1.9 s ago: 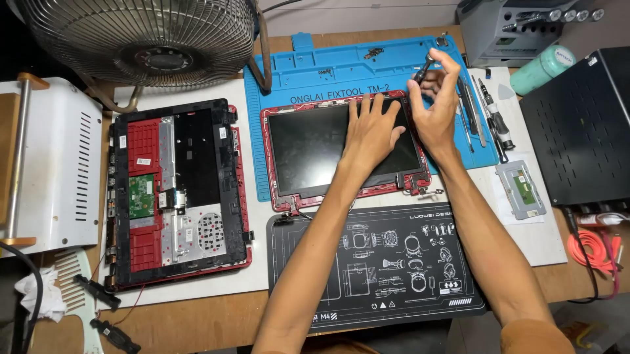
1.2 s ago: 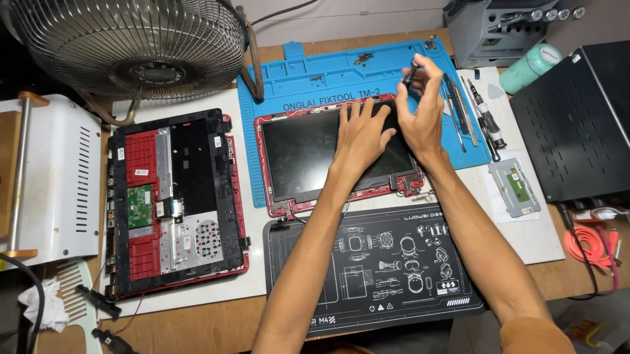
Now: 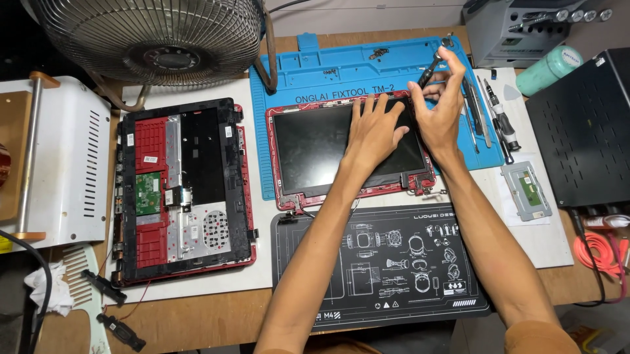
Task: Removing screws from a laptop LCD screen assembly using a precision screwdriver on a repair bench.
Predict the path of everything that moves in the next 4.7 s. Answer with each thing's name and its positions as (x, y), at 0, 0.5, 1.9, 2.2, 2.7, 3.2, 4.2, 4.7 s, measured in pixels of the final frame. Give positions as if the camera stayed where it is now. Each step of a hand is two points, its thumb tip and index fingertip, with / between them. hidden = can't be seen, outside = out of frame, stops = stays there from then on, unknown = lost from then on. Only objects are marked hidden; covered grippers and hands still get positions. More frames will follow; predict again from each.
black precision screwdriver with silver cap: (427, 75) (428, 75) (462, 69) (450, 70) (448, 71) (446, 72) (460, 94) (463, 138)
right hand: (413, 82)/(438, 54) (415, 85)/(441, 52) (458, 76)/(455, 65) (450, 80)/(443, 70) (449, 80)/(441, 72) (444, 78)/(441, 69) (443, 102)/(456, 84) (451, 143)/(496, 119)

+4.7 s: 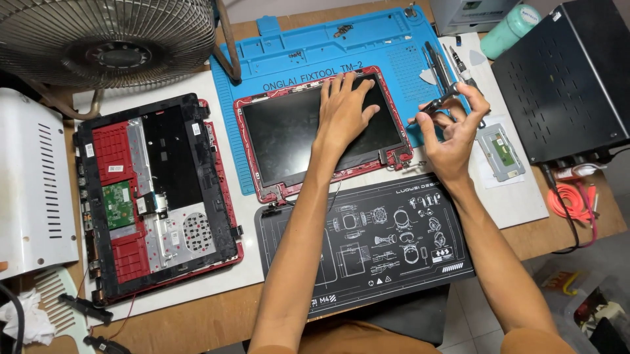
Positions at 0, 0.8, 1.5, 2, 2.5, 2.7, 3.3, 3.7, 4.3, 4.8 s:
black precision screwdriver with silver cap: (434, 105) (423, 111) stops
right hand: (423, 112)/(463, 83) (412, 118)/(441, 92) (412, 118)/(437, 92) (413, 118)/(441, 92) (414, 115)/(442, 89) (421, 114)/(444, 88) (415, 117)/(440, 90) (416, 115)/(440, 88) (415, 117)/(440, 85) (411, 119)/(436, 88)

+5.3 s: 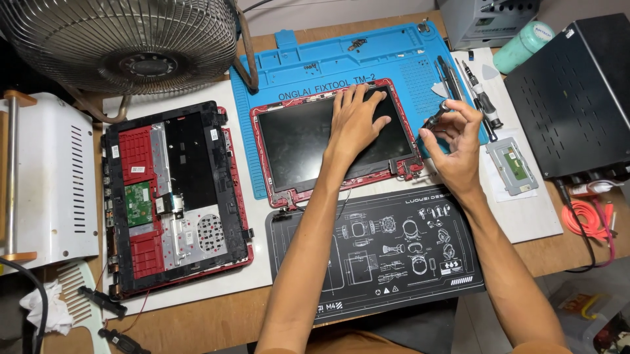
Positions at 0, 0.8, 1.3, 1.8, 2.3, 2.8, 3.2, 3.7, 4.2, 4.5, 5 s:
black precision screwdriver with silver cap: (433, 120) (464, 102) (435, 50) (428, 56) (417, 67) (422, 67) (423, 63) (421, 63) (367, 61) (269, 90) (254, 91)
left hand: (387, 119)/(384, 94) (387, 119)/(384, 95) (386, 119)/(383, 96) (387, 119)/(383, 95) (388, 118)/(384, 94) (387, 118)/(385, 95) (386, 124)/(384, 97) (354, 122)/(348, 118) (266, 108)/(245, 130) (236, 88)/(236, 103) (248, 70)/(255, 80)
right hand: (428, 131)/(454, 101) (452, 108)/(462, 91) (433, 59)/(427, 48) (430, 64)/(422, 57) (429, 73)/(413, 63) (424, 70)/(414, 62) (424, 69)/(417, 62) (415, 68)/(414, 60) (354, 72)/(357, 62) (265, 96)/(260, 86) (255, 102)/(249, 87)

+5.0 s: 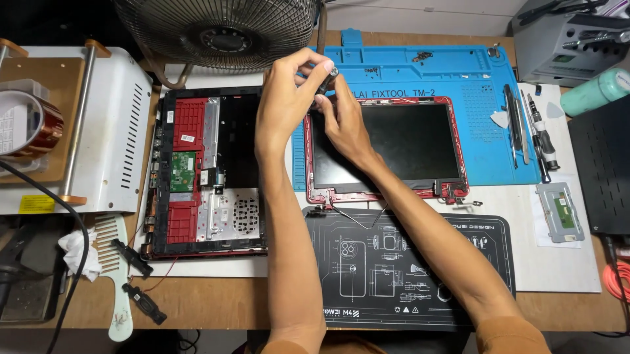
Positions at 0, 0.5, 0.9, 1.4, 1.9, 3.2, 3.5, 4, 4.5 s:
black precision screwdriver with silver cap: (325, 85) (322, 84) (316, 87) (318, 89) (305, 83) (309, 90) (308, 91) (308, 91) (313, 88)
left hand: (329, 63)/(331, 75) (330, 71)/(333, 75) (319, 68)/(320, 75) (329, 68)/(319, 79) (307, 56)/(303, 74) (315, 58)/(312, 73) (312, 56)/(304, 69) (312, 56)/(304, 65) (322, 56)/(308, 69)
right hand: (321, 96)/(318, 80) (319, 98)/(315, 77) (305, 100)/(314, 91) (305, 96)/(323, 97) (305, 96)/(314, 79) (297, 106)/(315, 70) (297, 108)/(315, 72) (296, 107)/(314, 70) (310, 96)/(309, 82)

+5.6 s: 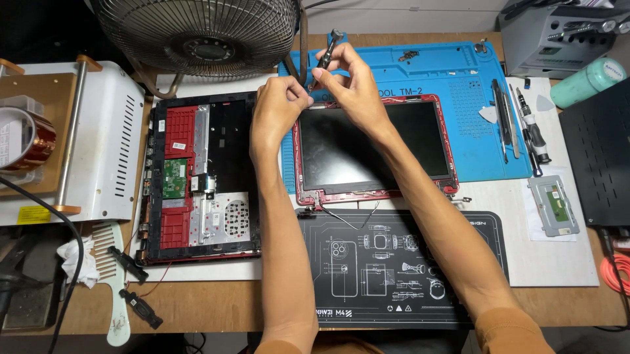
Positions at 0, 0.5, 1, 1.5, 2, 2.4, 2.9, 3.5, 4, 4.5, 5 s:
black precision screwdriver with silver cap: (325, 60) (341, 68) (356, 59) (368, 58) (373, 56) (474, 33) (489, 60) (485, 60) (492, 49) (363, 80) (315, 124)
left hand: (312, 100)/(306, 105) (314, 78)/(319, 82) (329, 73)/(335, 81) (337, 75)/(347, 82) (346, 66)/(355, 83) (345, 64)/(360, 72) (346, 66)/(357, 76) (343, 66)/(355, 77) (336, 67)/(348, 77) (314, 61)/(326, 68) (294, 65)/(306, 69)
right hand: (315, 70)/(328, 69) (318, 80)/(320, 76) (333, 76)/(336, 75) (347, 74)/(351, 76) (364, 67)/(364, 70) (454, 37)/(468, 50) (472, 77)/(481, 82) (473, 78)/(479, 85) (472, 55)/(483, 64) (361, 102)/(367, 90) (312, 147)/(310, 129)

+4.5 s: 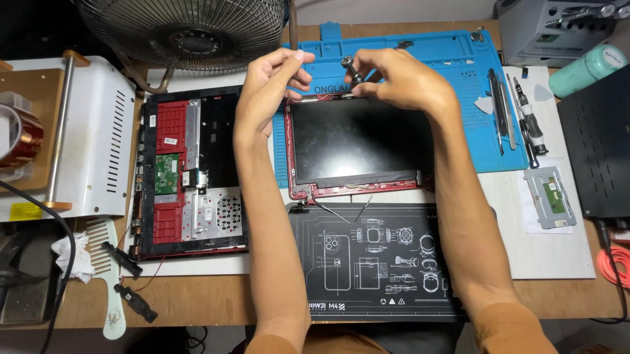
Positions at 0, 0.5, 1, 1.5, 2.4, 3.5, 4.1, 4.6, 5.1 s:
black precision screwdriver with silver cap: (353, 72) (305, 118) (289, 148) (288, 152) hidden hidden hidden hidden hidden
left hand: (302, 53)/(315, 60) (282, 57)/(295, 62) stops
right hand: (352, 94)/(358, 82) (301, 141)/(299, 123) (296, 164)/(289, 154) (294, 167)/(285, 154) (287, 168)/(283, 148) (294, 159)/(288, 150) (294, 157)/(289, 149) (277, 160)/(287, 144) (288, 165)/(285, 149)

